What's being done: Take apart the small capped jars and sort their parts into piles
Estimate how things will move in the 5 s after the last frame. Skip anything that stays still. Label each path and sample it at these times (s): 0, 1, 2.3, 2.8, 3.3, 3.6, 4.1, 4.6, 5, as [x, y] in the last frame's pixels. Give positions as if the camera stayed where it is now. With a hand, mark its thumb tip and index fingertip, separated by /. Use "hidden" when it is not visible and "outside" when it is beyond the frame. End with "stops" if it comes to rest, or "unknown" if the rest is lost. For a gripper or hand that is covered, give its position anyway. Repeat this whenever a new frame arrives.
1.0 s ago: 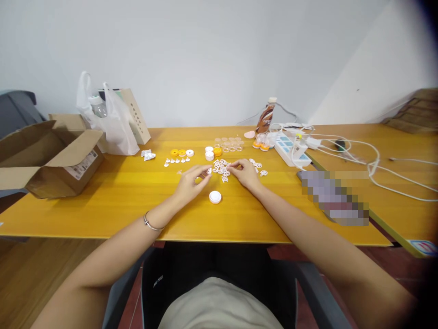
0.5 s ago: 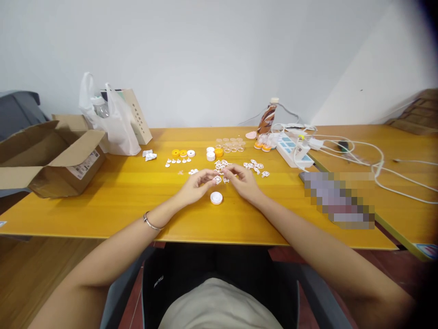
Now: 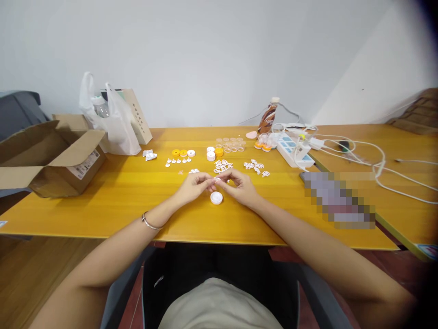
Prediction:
white perforated plastic piece: [217, 180] [217, 177] [209, 173] [213, 177] [223, 175] [262, 162] [257, 166] hidden hidden
left hand: [217, 180]/[215, 185] [216, 182]/[217, 176] [210, 177]/[210, 171] [214, 180]/[215, 174] [214, 180]/[210, 184] [219, 194]/[216, 190] [219, 208]/[219, 196] [220, 210]/[214, 197] [221, 209]/[215, 198]
right hand: [218, 182]/[218, 179] [218, 176]/[221, 175] [228, 167]/[229, 169] [223, 170]/[219, 165] [225, 174]/[223, 170] [264, 160]/[263, 162] [259, 168]/[260, 170] [216, 212]/[219, 194] [218, 204]/[220, 198]

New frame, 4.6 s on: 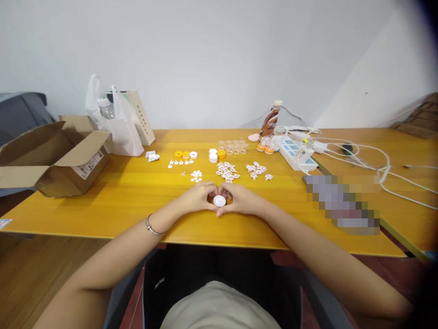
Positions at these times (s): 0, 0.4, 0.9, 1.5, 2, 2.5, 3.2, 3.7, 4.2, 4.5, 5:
white round cap: [220, 200] [222, 200] [236, 157] [230, 156] stops
small white plastic insert: hidden hidden [219, 199] [220, 200] [219, 201] [220, 200] [200, 175] [200, 174] hidden hidden hidden
left hand: [223, 213]/[217, 199] [223, 212]/[218, 201] [222, 210]/[222, 200] [221, 210]/[223, 199] [220, 213]/[223, 198] [220, 203]/[221, 202] [201, 179]/[201, 180] [199, 178]/[198, 178] [221, 205]/[224, 204] [222, 203]/[224, 204] [213, 189]/[212, 190]
right hand: [219, 214]/[222, 197] [220, 206]/[223, 200] [234, 162]/[236, 154] [229, 159]/[231, 157] [221, 214]/[224, 197] [219, 212]/[223, 200] [220, 212]/[221, 200] [220, 212]/[221, 200] [219, 211]/[223, 200] [219, 210]/[223, 200] [219, 209]/[220, 199]

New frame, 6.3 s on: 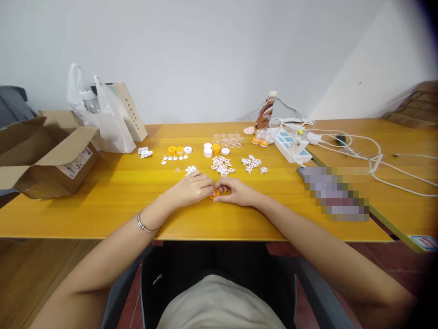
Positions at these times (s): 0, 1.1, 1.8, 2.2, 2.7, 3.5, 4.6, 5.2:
orange round base: [215, 194] [214, 193] [214, 192] [215, 188] [216, 180] [173, 150] stops
small white round tip: hidden hidden hidden hidden [213, 193] [213, 193] [213, 196] [174, 158]
left hand: [213, 193]/[210, 192] [209, 184]/[208, 185] [178, 170]/[175, 172] [179, 170]/[175, 175] [208, 184]/[213, 185] [169, 150]/[171, 151] [212, 198]/[214, 202] [170, 159]/[172, 160]
right hand: [214, 201]/[216, 193] [215, 200]/[214, 192] [215, 199]/[214, 192] [214, 194]/[214, 187] [217, 187]/[214, 176] [222, 175]/[218, 172] [265, 139]/[270, 135] [265, 139]/[270, 134]

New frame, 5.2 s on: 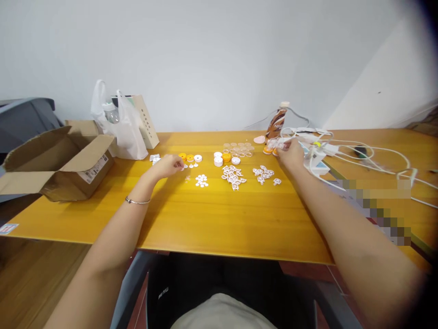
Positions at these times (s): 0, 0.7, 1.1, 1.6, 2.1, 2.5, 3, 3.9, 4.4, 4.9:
small orange jar: [276, 151] [226, 206] [228, 204] [230, 204] [230, 205] [230, 206] stops
clear plastic lid: hidden [227, 199] [228, 199] [229, 200] [230, 202] [229, 201] [230, 202] [230, 203] [229, 203] [248, 147]
left hand: [181, 168]/[183, 169] [191, 172]/[192, 170] [233, 218]/[223, 204] [233, 215]/[222, 205] [230, 216]/[225, 206] [231, 218]/[225, 205] [231, 216]/[225, 206] [231, 218]/[227, 206] [230, 219]/[231, 205] [235, 222]/[225, 207]
right hand: [277, 150]/[282, 145] [228, 205]/[223, 199] [227, 205]/[226, 197] [222, 207]/[238, 206] [225, 206]/[233, 208] [224, 211]/[228, 192] [227, 210]/[227, 192] [225, 212]/[228, 199] [225, 215]/[224, 198] [241, 152]/[246, 143]

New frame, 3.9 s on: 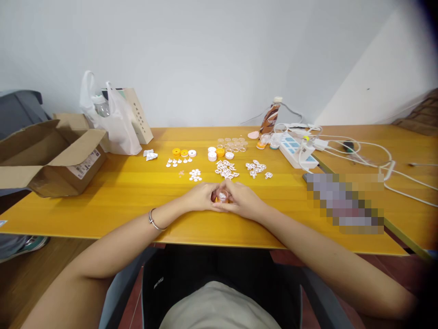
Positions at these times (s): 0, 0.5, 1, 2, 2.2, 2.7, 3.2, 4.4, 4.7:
clear plastic lid: [222, 196] [222, 196] [240, 141] [228, 135] hidden hidden hidden hidden hidden
white plastic gear stack: hidden hidden [222, 197] [221, 197] [221, 197] [219, 194] [221, 196] [216, 178] [217, 178]
left hand: [223, 210]/[220, 199] [223, 210]/[224, 197] [227, 213]/[218, 199] [225, 213]/[218, 200] [226, 215]/[218, 200] [220, 211]/[218, 196] [223, 202]/[223, 193] [218, 183]/[219, 161] [218, 185]/[221, 163]
right hand: [217, 204]/[221, 192] [217, 207]/[216, 191] [233, 146]/[238, 137] [225, 135]/[226, 132] [226, 152]/[228, 155] [220, 207]/[221, 199] [221, 206]/[221, 198] [223, 187]/[224, 187] [219, 183]/[218, 180]

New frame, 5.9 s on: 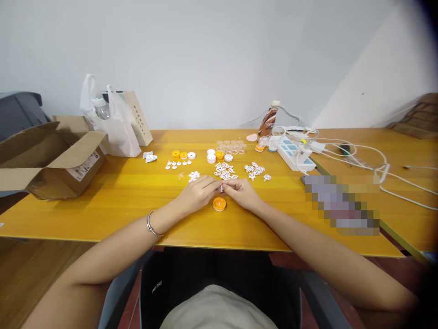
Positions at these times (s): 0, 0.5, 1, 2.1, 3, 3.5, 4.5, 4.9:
white plastic gear stack: [221, 187] [222, 189] [220, 185] [211, 174] [211, 172] [217, 181] [214, 177] [218, 182]
left hand: [218, 189]/[223, 185] [220, 191]/[221, 189] [215, 187]/[219, 186] [212, 179]/[218, 166] [210, 175]/[211, 168] [216, 183]/[217, 174] [212, 178]/[212, 167] [216, 182]/[217, 172]
right hand: [221, 187]/[214, 189] [222, 189]/[216, 195] [220, 185]/[213, 184] [229, 172]/[230, 172] [221, 180]/[222, 188] [227, 172]/[224, 172] [220, 170]/[218, 173] [217, 178]/[218, 180]

